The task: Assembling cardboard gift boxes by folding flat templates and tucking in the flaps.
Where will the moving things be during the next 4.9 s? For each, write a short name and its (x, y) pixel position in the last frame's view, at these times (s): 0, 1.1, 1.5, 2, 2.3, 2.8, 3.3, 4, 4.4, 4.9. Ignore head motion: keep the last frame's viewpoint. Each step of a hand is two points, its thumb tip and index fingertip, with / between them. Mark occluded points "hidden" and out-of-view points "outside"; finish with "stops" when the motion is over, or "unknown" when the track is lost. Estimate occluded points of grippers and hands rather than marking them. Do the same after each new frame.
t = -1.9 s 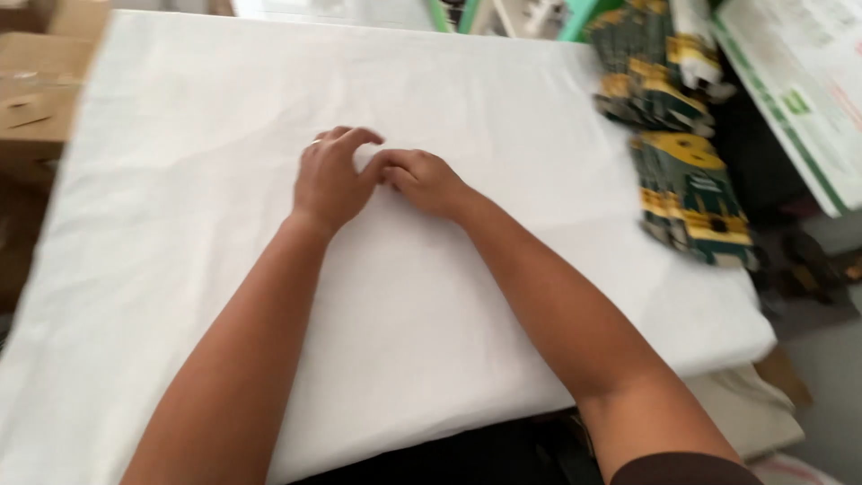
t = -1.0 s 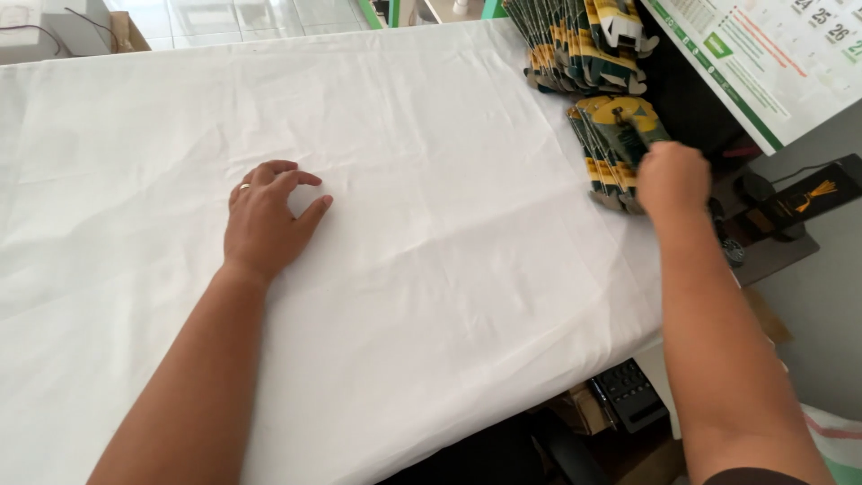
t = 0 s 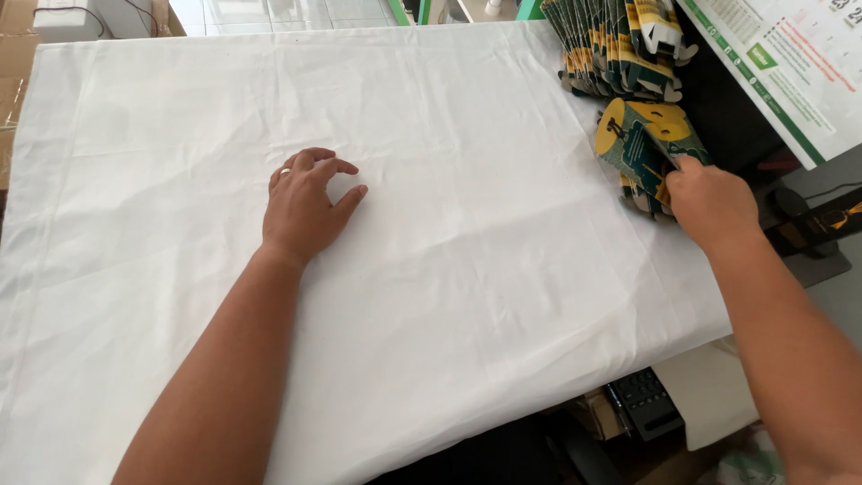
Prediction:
green and yellow cardboard gift box: (676, 145) (564, 14) (277, 123) (292, 168) (289, 115) (286, 118) (293, 139) (295, 133) (285, 158) (281, 161)
left hand: (358, 190)/(354, 176) (329, 160)/(335, 156) (269, 129)/(296, 123) (229, 127)/(284, 145) (256, 130)/(271, 112) (272, 133)/(279, 132) (344, 207)/(277, 87) (367, 186)/(277, 97) (296, 169)/(292, 122) (280, 156)/(292, 139)
right hand: (685, 192)/(686, 199) (600, 6)/(597, 8) (365, 125)/(357, 98) (341, 139)/(342, 133) (339, 137)/(356, 111) (337, 136)/(344, 128) (313, 181)/(298, 117) (366, 131)/(377, 85) (352, 135)/(342, 120) (346, 139)/(348, 121)

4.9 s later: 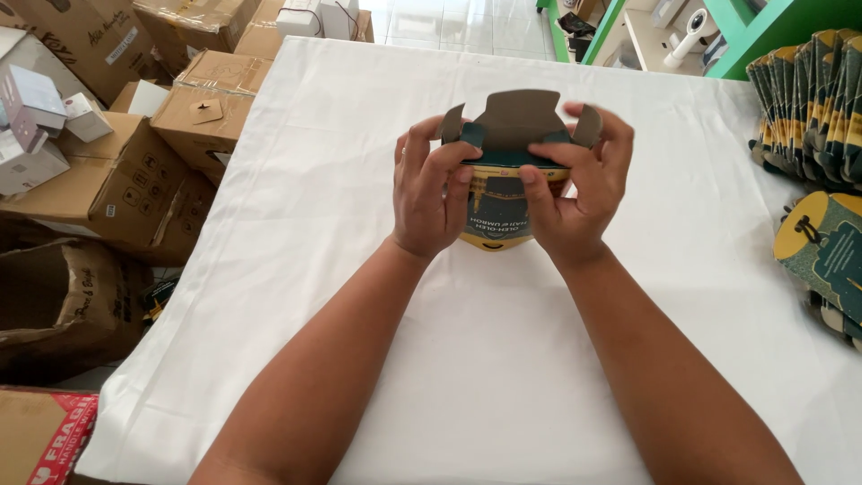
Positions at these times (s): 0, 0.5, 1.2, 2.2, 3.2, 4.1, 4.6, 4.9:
green and yellow cardboard gift box: (504, 175) (504, 170) (500, 141) (496, 152) stops
left hand: (459, 165)/(474, 152) (449, 151)/(467, 140) (499, 218)/(510, 154) (478, 181)/(481, 162) (475, 158)/(452, 103) (513, 210)/(519, 155) (499, 197)/(497, 165) (503, 197)/(491, 165)
right hand: (528, 163)/(531, 147) (552, 160)/(540, 146) (499, 191)/(528, 156) (499, 178)/(491, 150) (510, 175)/(539, 146) (524, 174)/(526, 164) (528, 179)/(518, 166) (523, 178)/(518, 165)

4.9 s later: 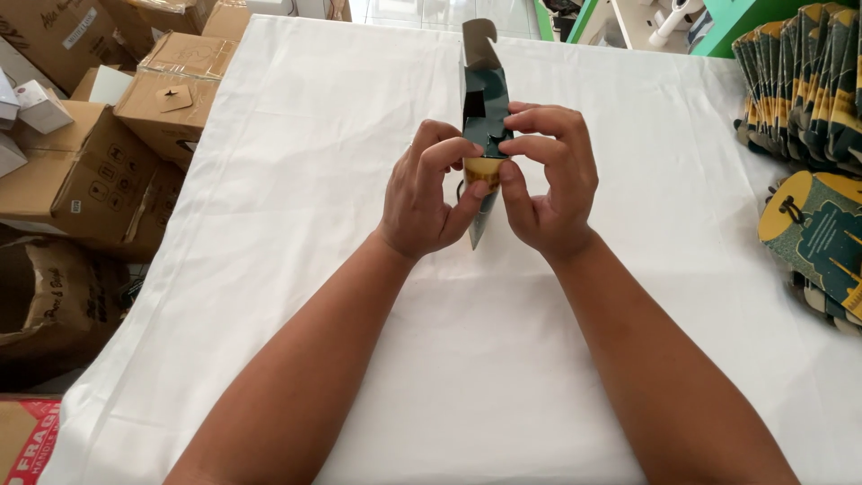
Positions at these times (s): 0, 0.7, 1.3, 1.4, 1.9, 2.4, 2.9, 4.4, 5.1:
green and yellow cardboard gift box: (485, 135) (505, 118) (499, 126) (495, 128) (496, 133) (497, 136) (492, 134) (473, 146) (460, 129)
left hand: (488, 183)/(473, 149) (454, 155)/(455, 133) (468, 155)/(460, 135) (469, 157)/(461, 135) (473, 162)/(470, 135) (464, 157)/(471, 134) (474, 158)/(467, 132) (485, 167)/(482, 148) (475, 145)/(464, 151)
right hand: (507, 163)/(502, 149) (499, 126)/(502, 107) (502, 123)/(501, 127) (505, 119)/(500, 124) (515, 128)/(512, 136) (518, 142)/(510, 154) (494, 136)/(499, 126) (492, 138)/(491, 138) (478, 155)/(480, 129)

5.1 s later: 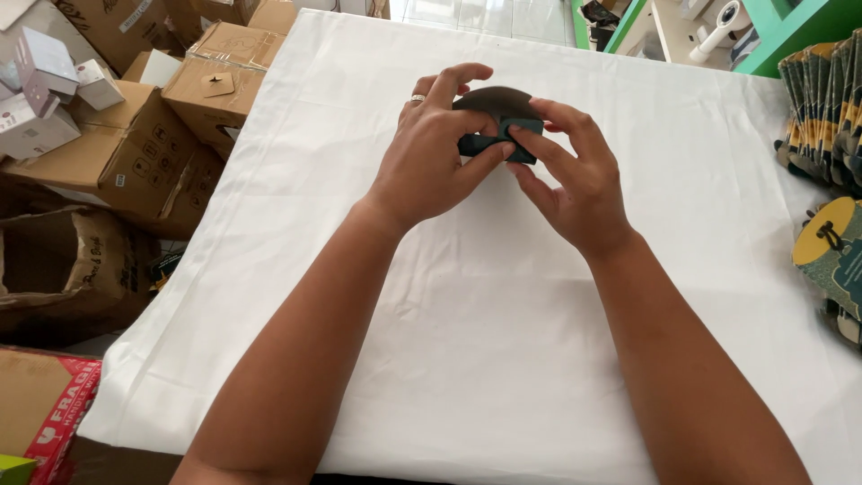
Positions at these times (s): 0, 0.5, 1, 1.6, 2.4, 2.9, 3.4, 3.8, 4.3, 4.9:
green and yellow cardboard gift box: (496, 129) (502, 122) (509, 122) (511, 139) (529, 174) (525, 154) (518, 153) (516, 150) (520, 158) (513, 142)
left hand: (509, 146)/(497, 151) (475, 139)/(474, 102) (476, 129)/(469, 97) (522, 203)/(516, 125) (516, 235)/(516, 178) (529, 212)/(511, 155) (521, 207)/(496, 152) (517, 202)/(491, 153) (526, 208)/(500, 158) (524, 191)/(490, 140)
right hand: (511, 156)/(516, 131) (534, 140)/(550, 119) (537, 140)/(566, 97) (537, 180)/(544, 145) (571, 116)/(550, 121) (558, 132)/(570, 92) (528, 141)/(549, 126) (537, 137)/(549, 124) (545, 133)/(547, 128) (512, 159)/(553, 107)

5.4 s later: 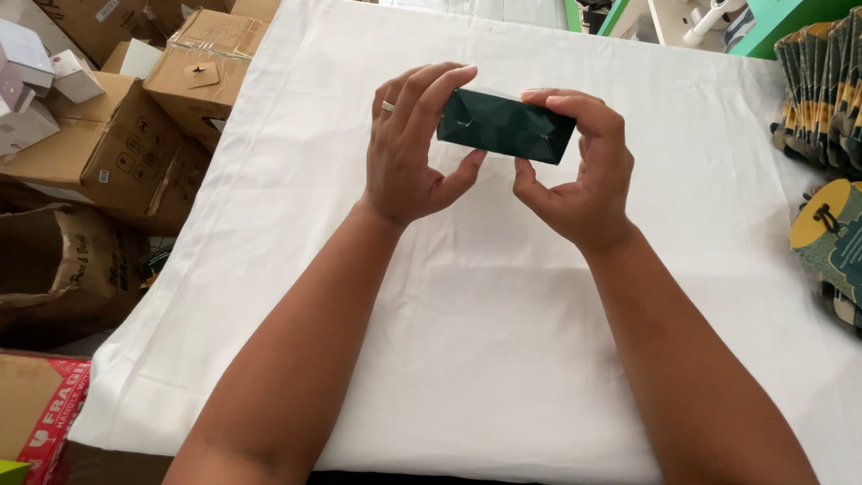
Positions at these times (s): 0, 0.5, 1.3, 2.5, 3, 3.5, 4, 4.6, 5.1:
green and yellow cardboard gift box: (504, 127) (500, 128) (508, 63) (515, 142) (523, 151) (519, 148) (510, 153) stops
left hand: (484, 147)/(457, 75) (474, 151)/(464, 115) (468, 113)/(434, 46) (531, 183)/(486, 84) (539, 196)/(490, 101) (538, 194)/(493, 105) (510, 158)/(492, 123) (488, 142)/(477, 129) (483, 126)/(454, 103)
right hand: (523, 156)/(557, 105) (527, 160)/(536, 139) (513, 150)/(501, 180) (636, 100)/(566, 106) (575, 118)/(544, 143) (574, 114)/(539, 120) (551, 110)/(569, 151) (551, 118)/(542, 127) (570, 135)/(542, 112)

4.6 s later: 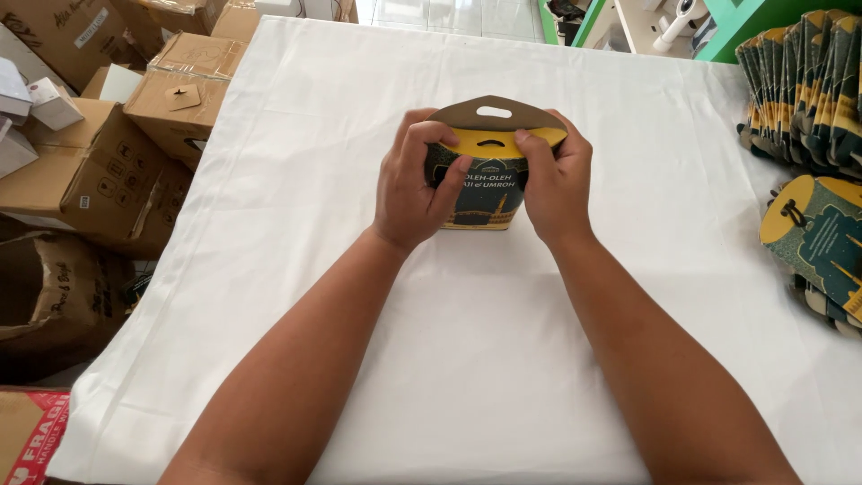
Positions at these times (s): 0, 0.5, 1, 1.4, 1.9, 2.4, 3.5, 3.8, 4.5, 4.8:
green and yellow cardboard gift box: (485, 167) (484, 169) (478, 140) (474, 160) (473, 156) (491, 160) (475, 162) (495, 171) (470, 144) (490, 125)
left hand: (462, 156)/(451, 143) (456, 140)/(428, 119) (492, 171)/(476, 104) (476, 158)/(456, 120) (451, 132)/(446, 128) (472, 144)/(464, 139) (488, 201)/(445, 116) (483, 168)/(458, 118) (455, 131)/(397, 82) (477, 159)/(457, 88)
right hand: (523, 130)/(515, 138) (542, 146)/(514, 124) (505, 159)/(521, 96) (509, 139)/(522, 97) (497, 148)/(556, 90) (525, 141)/(505, 137) (509, 146)/(505, 141) (585, 96)/(619, 59) (507, 144)/(493, 127) (509, 144)/(516, 102)

